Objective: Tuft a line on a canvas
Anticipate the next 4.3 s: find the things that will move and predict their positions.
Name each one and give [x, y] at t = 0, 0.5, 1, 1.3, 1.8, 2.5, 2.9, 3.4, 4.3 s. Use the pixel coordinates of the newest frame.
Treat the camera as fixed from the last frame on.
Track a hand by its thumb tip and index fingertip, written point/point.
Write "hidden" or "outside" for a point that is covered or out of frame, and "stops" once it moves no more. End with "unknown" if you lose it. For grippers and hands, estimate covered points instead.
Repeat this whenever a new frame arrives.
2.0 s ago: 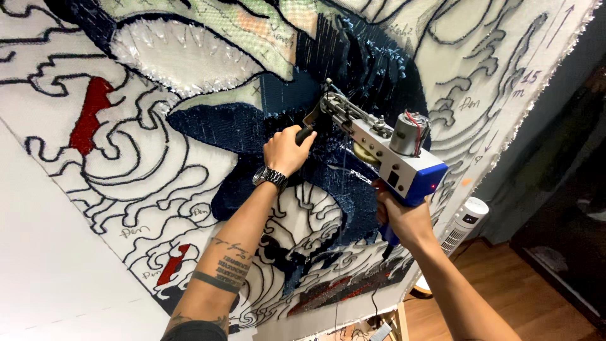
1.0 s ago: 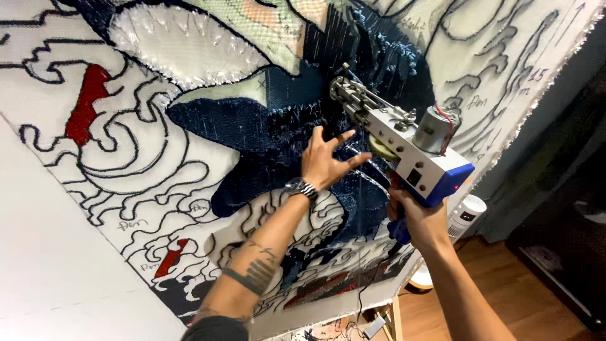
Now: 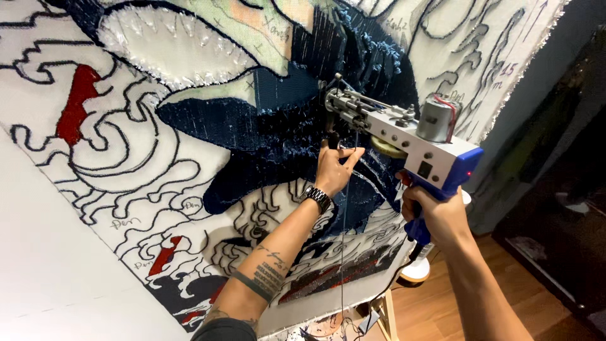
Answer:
blue and white tufting gun: [413, 148] [397, 149] [362, 147] [377, 150] [369, 146] [401, 152] [438, 166] [412, 150] [368, 149]
left hand: [361, 155]/[358, 151] [357, 151]/[355, 149] [336, 144]/[332, 138] [332, 140]/[322, 137] [334, 138]/[317, 126] [360, 143]/[353, 140] [385, 155]/[379, 152] [366, 153]/[360, 149] [336, 137]/[329, 134]
right hand: [400, 192]/[404, 188] [387, 188]/[389, 202] [372, 184]/[376, 179] [363, 190]/[355, 185] [358, 185]/[357, 203] [383, 198]/[390, 207] [427, 220]/[419, 197] [399, 195]/[397, 187] [375, 195]/[378, 179]

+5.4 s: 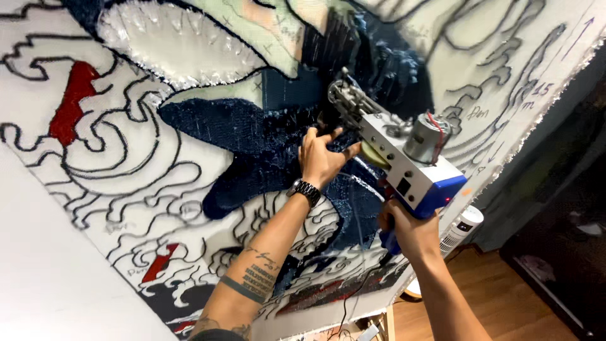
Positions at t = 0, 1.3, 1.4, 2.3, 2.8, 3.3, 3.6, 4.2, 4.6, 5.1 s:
blue and white tufting gun: [400, 159] [425, 174] [423, 179] [393, 162] [398, 164] [394, 170] [390, 167] [406, 166] [453, 207] [455, 202]
left hand: [361, 148]/[340, 131] [376, 172]/[368, 166] [377, 173]/[369, 168] [360, 155]/[356, 149] [350, 145]/[326, 141] [346, 147]/[323, 138] [347, 144]/[324, 133] [364, 148]/[351, 143] [388, 172]/[381, 174] [388, 182]/[378, 181]
right hand: [382, 204]/[383, 222] [421, 229]/[419, 240] [419, 231]/[418, 242] [400, 210]/[412, 191] [383, 209]/[374, 194] [379, 210]/[376, 222] [377, 210]/[378, 222] [388, 215]/[392, 233] [438, 265]/[442, 232] [443, 266]/[434, 233]

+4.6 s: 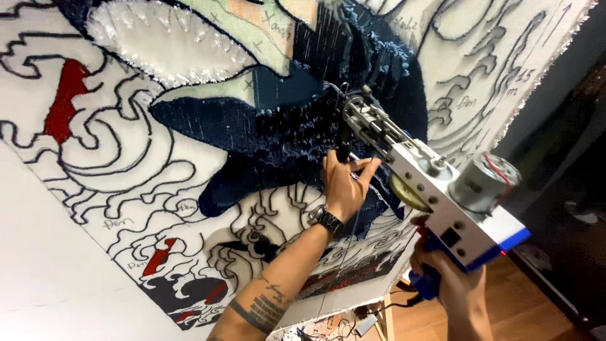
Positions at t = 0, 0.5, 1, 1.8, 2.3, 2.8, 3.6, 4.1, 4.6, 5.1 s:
blue and white tufting gun: [437, 194] [440, 189] [437, 183] [426, 165] [412, 159] [388, 151] [387, 151] [403, 153] [453, 184] [421, 163]
left hand: [377, 161]/[371, 163] [378, 171]/[369, 169] [377, 169]/[370, 168] [370, 162]/[367, 162] [366, 154]/[364, 154] [345, 143]/[332, 133] [352, 141]/[327, 121] [362, 141]/[353, 133] [384, 160]/[381, 161] [369, 155]/[364, 156]
right hand: [420, 249]/[426, 218] [425, 249]/[418, 218] [427, 242]/[426, 219] [417, 224]/[410, 196] [405, 211]/[404, 190] [372, 203]/[376, 210] [372, 199]/[371, 208] [384, 204]/[391, 204] [438, 246]/[441, 207] [408, 225]/[404, 209]

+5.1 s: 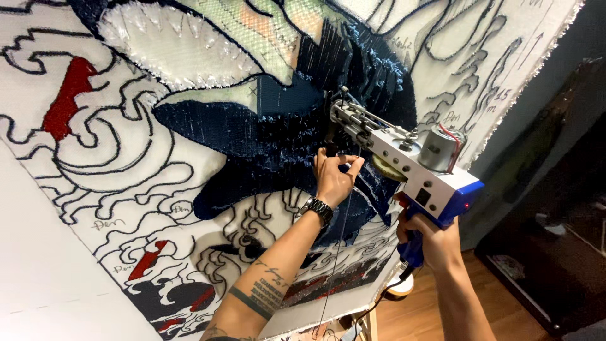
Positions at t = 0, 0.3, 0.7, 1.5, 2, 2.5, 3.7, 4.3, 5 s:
blue and white tufting gun: [413, 169] [407, 163] [393, 160] [379, 158] [386, 148] [416, 169] [404, 155] [400, 159] [389, 152]
left hand: [363, 161]/[358, 162] [358, 158]/[354, 159] [356, 156]/[350, 152] [345, 145]/[322, 128] [352, 139]/[329, 123] [362, 153]/[355, 155] [359, 153]/[353, 153] [360, 153]/[355, 152] [352, 147]/[347, 145]
right hand: [402, 224]/[399, 210] [396, 215]/[394, 203] [389, 208]/[387, 205] [364, 196]/[367, 203] [374, 191]/[376, 197] [405, 223]/[407, 211] [396, 205]/[391, 191] [394, 209]/[390, 208] [390, 195]/[393, 198]

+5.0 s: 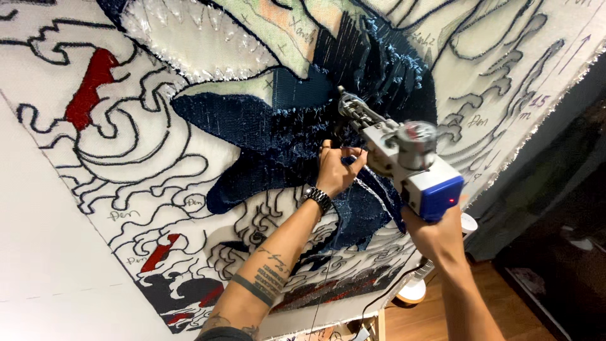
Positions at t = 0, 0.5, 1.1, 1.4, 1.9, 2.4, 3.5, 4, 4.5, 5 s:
blue and white tufting gun: [405, 163] [401, 162] [392, 163] [396, 158] [405, 157] [430, 174] [427, 168] [423, 170] [418, 168] [382, 165]
left hand: [365, 156]/[361, 154] [355, 147]/[339, 141] [357, 147]/[333, 133] [360, 149]/[336, 132] [366, 144]/[353, 130] [378, 154]/[371, 150] [376, 161]/[370, 162] [378, 165]/[372, 163] [376, 164]/[370, 160] [357, 155]/[351, 144]
right hand: [406, 210]/[409, 214] [383, 205]/[386, 217] [375, 203]/[381, 215] [379, 202]/[380, 211] [385, 196]/[390, 207] [412, 227]/[413, 212] [413, 224]/[410, 205] [408, 223]/[405, 205] [405, 221]/[401, 205] [393, 216]/[399, 210]

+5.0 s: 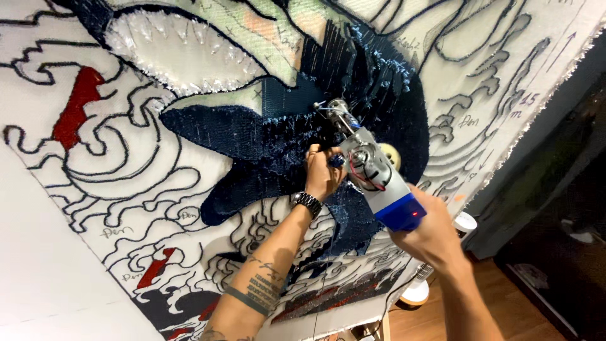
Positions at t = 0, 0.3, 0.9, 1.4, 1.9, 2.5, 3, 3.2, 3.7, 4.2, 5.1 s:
blue and white tufting gun: [375, 172] [399, 163] [391, 161] [405, 167] [436, 197] [438, 196] [431, 177] [426, 172] [412, 172] [404, 167] [403, 162]
left hand: [350, 163]/[344, 152] [350, 156]/[332, 145] [356, 151]/[330, 136] [361, 155]/[355, 149] [377, 170]/[379, 164] [384, 174]/[380, 175] [375, 167]/[371, 170] [376, 167]/[369, 166] [370, 162]/[367, 161] [365, 160]/[363, 156] [364, 150]/[347, 139]
right hand: [388, 223]/[394, 217] [385, 211]/[389, 212] [378, 207]/[384, 217] [391, 217]/[395, 217] [427, 253]/[422, 222] [432, 261]/[418, 226] [426, 239]/[410, 207] [418, 231]/[411, 205] [401, 225]/[399, 212] [390, 216]/[393, 224] [382, 202]/[383, 215]

